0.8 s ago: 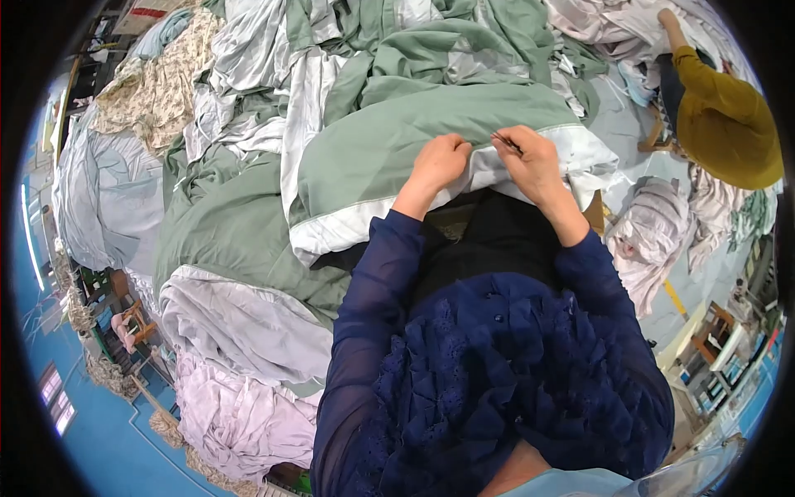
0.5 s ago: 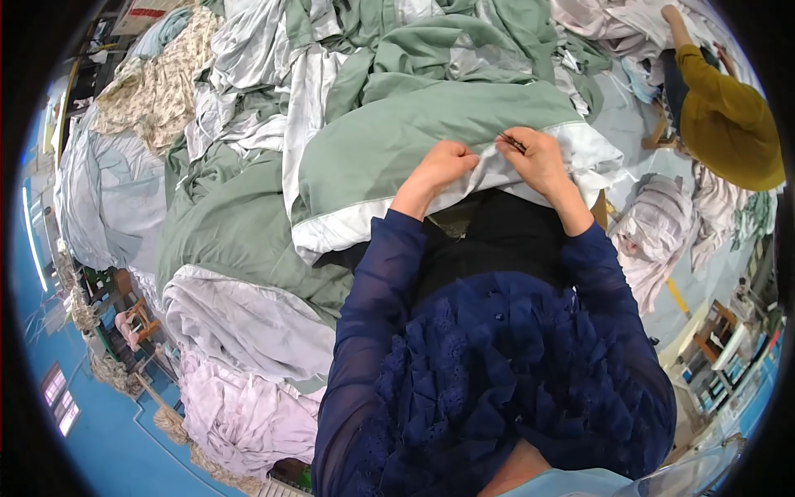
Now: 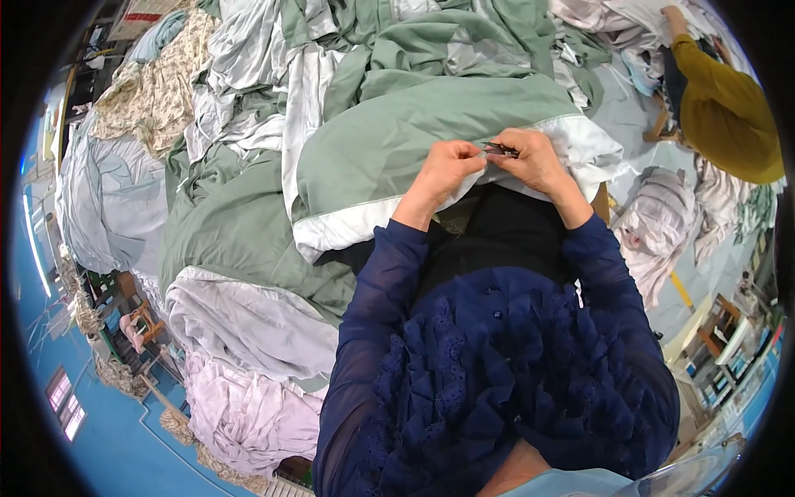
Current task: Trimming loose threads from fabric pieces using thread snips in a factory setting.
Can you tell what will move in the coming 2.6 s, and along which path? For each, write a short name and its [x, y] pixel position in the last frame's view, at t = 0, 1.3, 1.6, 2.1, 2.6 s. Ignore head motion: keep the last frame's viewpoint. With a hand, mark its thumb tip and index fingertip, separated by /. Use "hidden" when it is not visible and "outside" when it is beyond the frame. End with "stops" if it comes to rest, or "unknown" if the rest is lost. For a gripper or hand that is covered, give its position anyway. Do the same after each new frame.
small dark thread snips: [502, 150] hidden [521, 168] [536, 161] [626, 214]
right hand: [496, 157]/[495, 146] [612, 201]/[615, 194] [509, 168]/[511, 155] [523, 162]/[526, 161] [620, 212]/[622, 206]

